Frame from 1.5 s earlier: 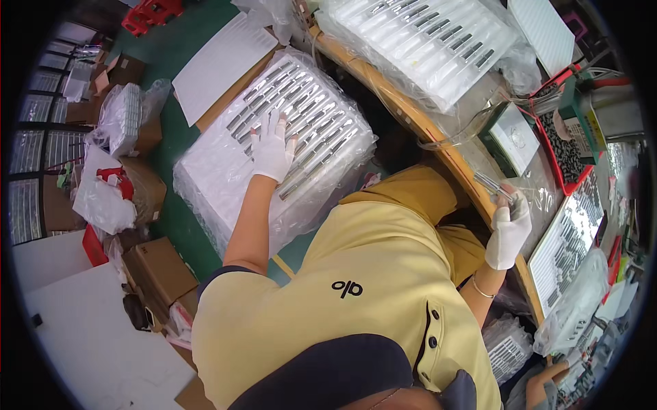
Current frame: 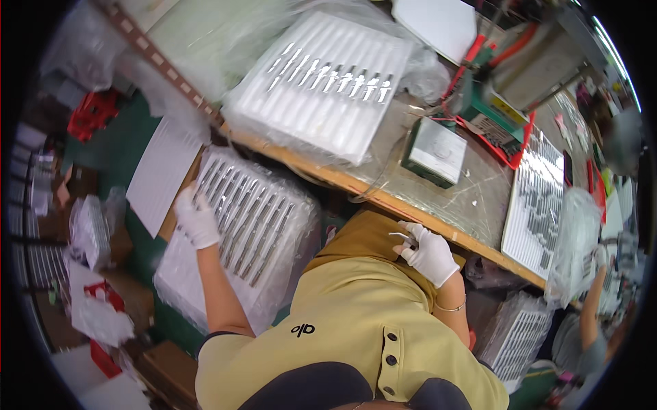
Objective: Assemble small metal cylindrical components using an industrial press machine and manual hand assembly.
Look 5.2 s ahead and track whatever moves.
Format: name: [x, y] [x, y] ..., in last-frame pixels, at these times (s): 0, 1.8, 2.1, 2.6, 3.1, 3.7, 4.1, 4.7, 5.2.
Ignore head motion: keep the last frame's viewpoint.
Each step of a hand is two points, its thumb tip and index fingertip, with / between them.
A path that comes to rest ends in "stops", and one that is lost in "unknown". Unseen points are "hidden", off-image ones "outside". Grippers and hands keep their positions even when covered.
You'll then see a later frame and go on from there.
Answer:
curved metal tweezers: [402, 238] [496, 202] [487, 213] [496, 216] [505, 218] [498, 210] [495, 206] [449, 161] [475, 174]
silver metal tube: hidden [470, 183] [464, 193] [471, 194] [462, 186] [455, 186] [452, 185] [456, 152] [444, 141]
slim silver metal sleeve: hidden hidden hidden hidden [500, 207] [492, 196] [487, 192] [452, 150] [440, 135]
small black plastic insert: hidden [479, 187] [458, 194] [462, 195] [455, 187] [449, 190] [447, 190] hidden hidden
left hand: [200, 195]/[195, 185] [460, 191]/[465, 180] [452, 198]/[457, 189] [459, 202]/[466, 188] [451, 197]/[455, 184] [448, 197]/[450, 185] [443, 194]/[445, 185] [420, 166]/[418, 137] [309, 89]/[307, 77]
right hand: [402, 250]/[405, 231] [497, 206]/[497, 201] [498, 225]/[498, 219] [527, 220]/[529, 226] [501, 213]/[500, 209] [485, 199]/[490, 196] [481, 195]/[486, 194] [440, 161]/[447, 152] [474, 176]/[481, 169]

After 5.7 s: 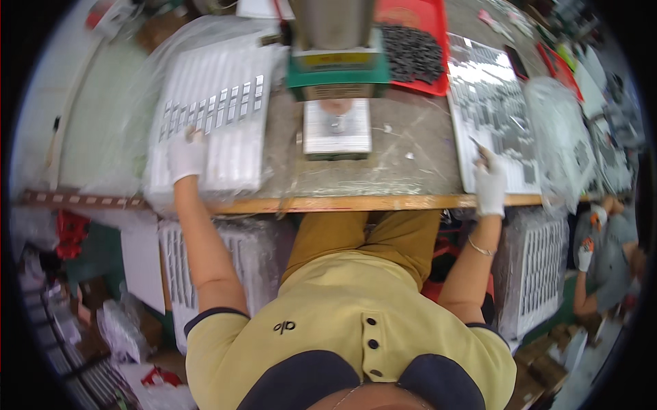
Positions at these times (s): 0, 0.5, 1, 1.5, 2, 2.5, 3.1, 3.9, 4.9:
curved metal tweezers: [478, 149] [461, 146] [440, 143] [415, 140] [395, 143] hidden hidden hidden [379, 169]
silver metal tube: hidden hidden hidden [304, 151] [343, 157] [331, 158] [340, 154] [363, 169] [353, 157]
left hand: [197, 134]/[192, 129] [182, 140]/[179, 139] [175, 133]/[169, 135] [315, 156]/[310, 147] [350, 164]/[344, 152] [346, 170]/[344, 161] [339, 161]/[333, 146] [368, 175]/[366, 161] [364, 170]/[352, 150]
right hand: [481, 160]/[481, 149] [448, 91]/[447, 92] [457, 93]/[458, 91] [426, 144]/[424, 141] [403, 148]/[405, 146] [492, 143]/[493, 136] [508, 169]/[513, 171] [517, 176]/[515, 175] [365, 165]/[373, 153]

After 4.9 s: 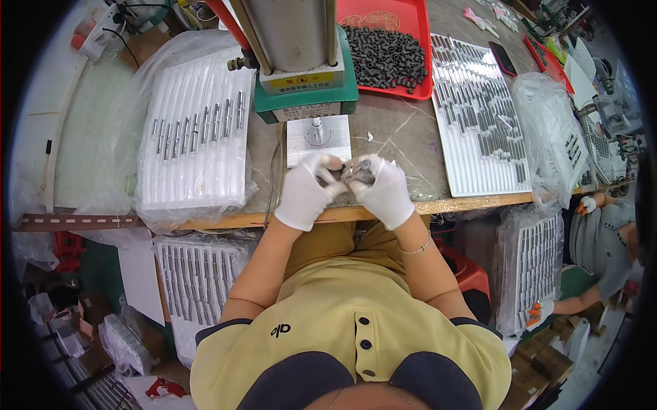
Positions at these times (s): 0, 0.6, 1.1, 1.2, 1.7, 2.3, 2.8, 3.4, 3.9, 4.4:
curved metal tweezers: [362, 179] [333, 139] [354, 182] [353, 184] [435, 110] [418, 88] [413, 86] [393, 138] hidden hidden
silver metal tube: [336, 169] [317, 128] stops
silver metal tube: hidden hidden hidden hidden hidden [251, 164] [325, 166] [347, 158] [369, 176] [366, 172]
bunch of silver metal tubes: hidden [273, 139] [324, 195] [311, 196] hidden hidden [308, 161] [325, 160] [354, 179] [341, 173]
small black plastic insert: hidden hidden hidden hidden hidden hidden hidden [372, 136] [372, 175] [369, 172]
left hand: [347, 181]/[335, 161] [281, 153]/[281, 146] [336, 204]/[326, 193] [314, 200]/[308, 187] [157, 152]/[151, 153] [261, 173]/[260, 167] [327, 173]/[325, 166] [342, 168]/[339, 156] [371, 187]/[367, 174] [372, 182]/[370, 167]
right hand: [348, 176]/[356, 164] [324, 147]/[334, 125] [337, 187]/[339, 179] [342, 191]/[346, 179] [437, 114]/[438, 109] [424, 95]/[423, 94] [418, 90]/[418, 87] [407, 140]/[405, 133] [453, 173]/[449, 166] [481, 149]/[488, 153]

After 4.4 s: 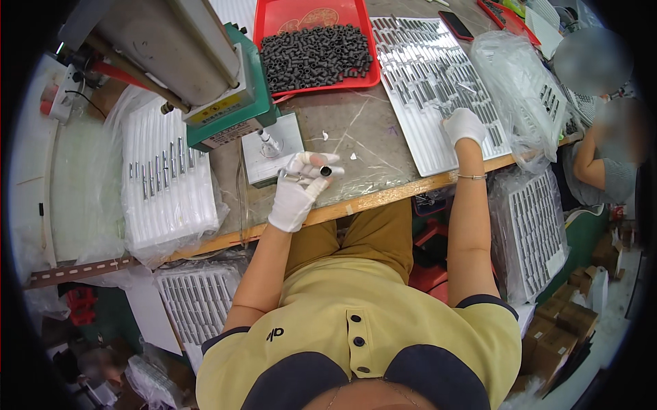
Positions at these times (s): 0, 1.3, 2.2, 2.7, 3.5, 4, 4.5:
curved metal tweezers: hidden [355, 188] [318, 182] [283, 145] [321, 183] [386, 88] [379, 74]
silver metal tube: [321, 172] [302, 191] [296, 176] [280, 137] [266, 144] stops
slim silver metal sleeve: hidden [331, 172] [303, 168] [279, 133] [268, 135] [261, 136] [261, 136]
bunch of silver metal tubes: [299, 178] [280, 195] [273, 183] [226, 154] [250, 197] [140, 194] [161, 203]
small black plastic insert: [325, 171] [307, 190] hidden hidden hidden hidden hidden
left hand: [331, 180]/[326, 166] [310, 196]/[301, 185] [300, 182]/[285, 170] [240, 155]/[238, 151] [260, 201]/[250, 190] [148, 194]/[140, 188] [173, 200]/[173, 196]
right hand: [447, 122]/[457, 124] [332, 183]/[337, 169] [305, 182]/[307, 166] [277, 151]/[280, 136] [314, 189]/[317, 176] [386, 91]/[390, 88] [385, 76]/[386, 77]

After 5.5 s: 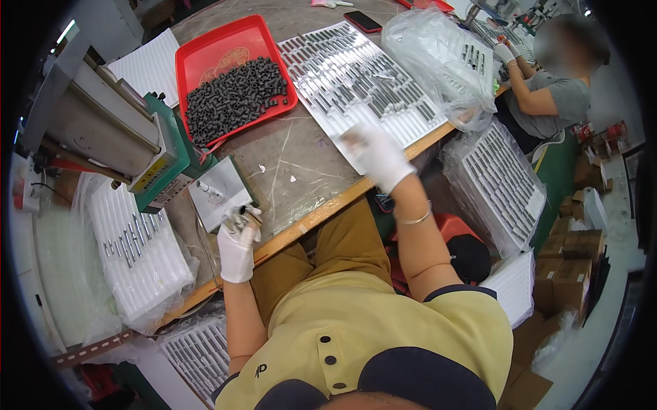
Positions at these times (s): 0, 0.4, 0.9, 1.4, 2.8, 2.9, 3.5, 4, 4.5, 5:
curved metal tweezers: hidden hidden hidden hidden [265, 200] [265, 200] [311, 183] [312, 104] [294, 99] [280, 177]
silver metal tube: [253, 213] [247, 207] [235, 209] [239, 234] [210, 191] stops
slim silver metal sleeve: hidden hidden [328, 134] [227, 223] [203, 184] stops
silver metal tube: hidden hidden hidden hidden hidden hidden hidden hidden [168, 273] [258, 202]
bunch of silver metal tubes: [237, 220] [236, 214] [224, 217] [229, 244] [248, 233] [249, 232] [110, 284] [107, 254] [157, 278] [241, 208]
left hand: [258, 219]/[254, 212] [257, 211]/[251, 196] [248, 219]/[239, 212] [252, 241]/[239, 234] [262, 241]/[251, 232] [264, 241]/[253, 233] [117, 271]/[114, 277] [113, 250]/[113, 255] [176, 281]/[167, 268] [261, 210]/[253, 201]
right hand: [351, 146]/[348, 141] [380, 100]/[392, 100] [342, 128]/[340, 132] [247, 217]/[251, 213] [259, 217]/[252, 213] [260, 216]/[255, 214] [314, 187]/[316, 187] [314, 105]/[315, 102] [305, 97]/[304, 101] [290, 176]/[285, 172]

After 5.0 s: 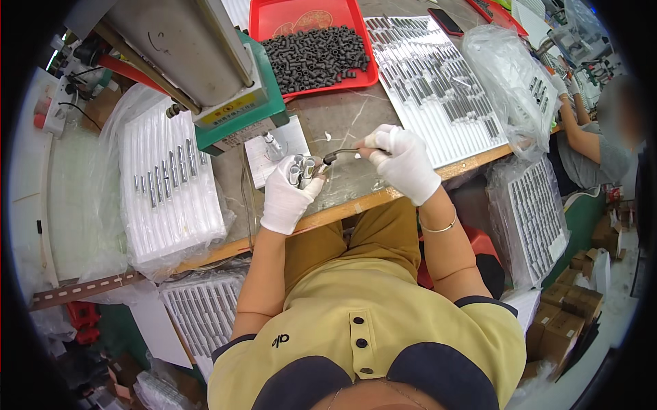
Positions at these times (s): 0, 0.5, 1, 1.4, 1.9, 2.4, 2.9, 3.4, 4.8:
curved metal tweezers: [356, 151] hidden hidden hidden hidden [320, 177] [284, 148] [309, 172] [347, 127]
silver metal tube: [320, 169] [307, 181] [321, 182] [315, 185] [316, 187] [304, 175] [284, 140] [268, 148] hidden
slim silver metal sleeve: hidden hidden hidden [463, 127] [333, 171] [311, 165] [281, 136] hidden hidden
bunch of silver metal tubes: [301, 171] [290, 183] [302, 182] [295, 183] [296, 188] [275, 176] [235, 160] [279, 196] [203, 157]
small black plastic insert: [330, 158] [327, 170] [324, 182] [317, 184] [318, 187] hidden hidden hidden hidden
left hand: [323, 178]/[316, 167] [312, 190]/[308, 183] [329, 189]/[324, 177] [319, 191]/[311, 180] [323, 195]/[314, 181] [305, 179]/[285, 164] [255, 162]/[246, 159] [303, 204]/[289, 192] [214, 160]/[207, 154]
right hand: [366, 153]/[362, 147] [414, 148]/[408, 140] [453, 118]/[460, 120] [459, 128]/[456, 129] [334, 182]/[340, 171] [312, 177]/[312, 164] [278, 156]/[287, 139] [301, 186]/[299, 180] [350, 130]/[353, 125]

